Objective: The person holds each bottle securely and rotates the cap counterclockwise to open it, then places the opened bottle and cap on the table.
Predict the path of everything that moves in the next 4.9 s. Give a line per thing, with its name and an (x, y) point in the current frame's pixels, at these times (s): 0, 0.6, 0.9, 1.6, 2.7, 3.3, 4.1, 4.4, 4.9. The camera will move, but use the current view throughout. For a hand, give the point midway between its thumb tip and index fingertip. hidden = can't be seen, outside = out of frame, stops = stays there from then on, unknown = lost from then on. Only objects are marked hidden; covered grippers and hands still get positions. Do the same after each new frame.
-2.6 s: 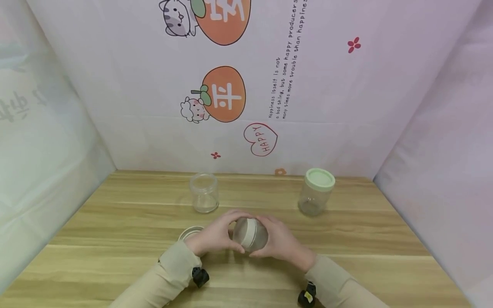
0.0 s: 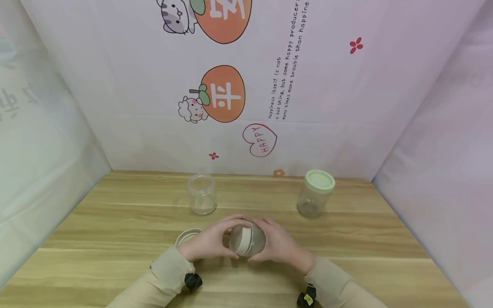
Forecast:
short clear jar: (255, 240) (256, 239) (255, 240) (255, 240) (256, 240) (256, 240) (257, 240) (260, 239) (285, 226)
gray-beige screw lid: (241, 239) (240, 239) (240, 238) (240, 238) (240, 239) (239, 238) (236, 241) (238, 240) (252, 241)
left hand: (250, 242) (250, 234) (250, 230) (247, 225) (249, 243) (248, 243) (247, 241) (249, 239) (257, 237)
right hand: (253, 239) (253, 241) (254, 241) (254, 241) (255, 241) (255, 241) (257, 243) (261, 242) (289, 228)

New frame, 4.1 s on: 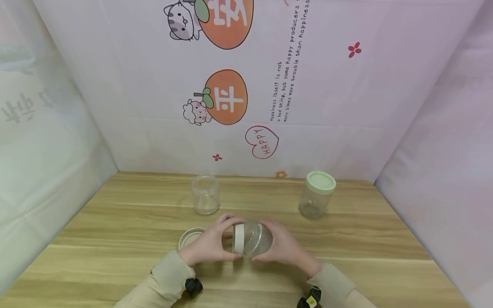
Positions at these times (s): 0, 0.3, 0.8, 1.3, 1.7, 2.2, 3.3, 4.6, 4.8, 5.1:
short clear jar: (258, 239) (261, 237) (286, 225) (307, 224) (308, 225) (309, 226) (300, 230) (293, 220) (288, 213) (277, 207)
gray-beige screw lid: (238, 239) (240, 238) (253, 239) (264, 240) (269, 244) (270, 242) (265, 244) stops
left hand: (248, 239) (251, 238) (258, 235) (268, 237) (274, 241) (274, 238) (269, 241) (264, 225) (259, 226) (251, 227)
right hand: (259, 241) (262, 240) (289, 227) (308, 226) (309, 227) (310, 228) (304, 231) (298, 219) (293, 213) (282, 205)

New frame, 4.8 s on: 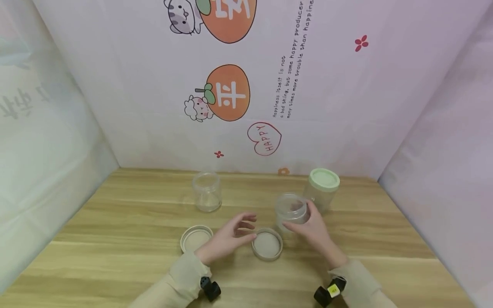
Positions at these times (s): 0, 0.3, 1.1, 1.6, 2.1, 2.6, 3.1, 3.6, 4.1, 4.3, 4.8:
short clear jar: (292, 212) (281, 206) (263, 200) (259, 196) stops
left hand: (262, 225) (254, 225) (242, 222) (244, 222) (247, 223) (251, 223) (261, 224) (268, 224) (277, 221) (280, 219) (280, 216)
right hand: (296, 211) (285, 203) (265, 198) (262, 195) (263, 196) (267, 191) (285, 199) (297, 214) (321, 214) (329, 209) (330, 198)

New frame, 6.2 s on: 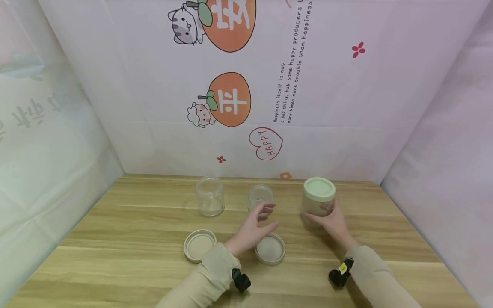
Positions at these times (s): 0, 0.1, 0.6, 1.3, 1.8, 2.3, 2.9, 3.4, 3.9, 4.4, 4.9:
tall clear jar: (317, 208) (316, 209) (318, 217) (318, 233) (313, 241) (310, 244) (309, 246) stops
light green screw lid: (319, 189) (317, 189) (316, 196) (308, 220) (301, 231) (295, 235) (293, 238) stops
left hand: (282, 214) (282, 214) (278, 214) (293, 218) (308, 237) (314, 248) (309, 247) (308, 250) stops
right hand: (322, 202) (321, 204) (322, 211) (322, 234) (316, 242) (313, 243) (312, 245) stops

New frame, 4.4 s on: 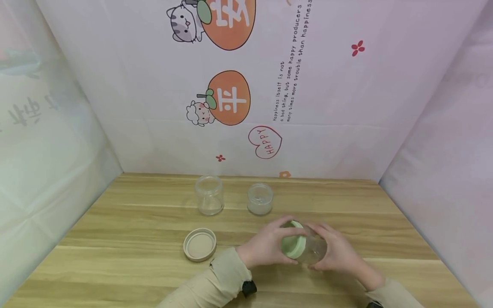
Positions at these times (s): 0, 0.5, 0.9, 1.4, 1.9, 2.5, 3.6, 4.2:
left hand: (308, 250) (307, 249) (306, 248) (307, 243) (307, 239) (304, 244) (296, 245) (296, 244)

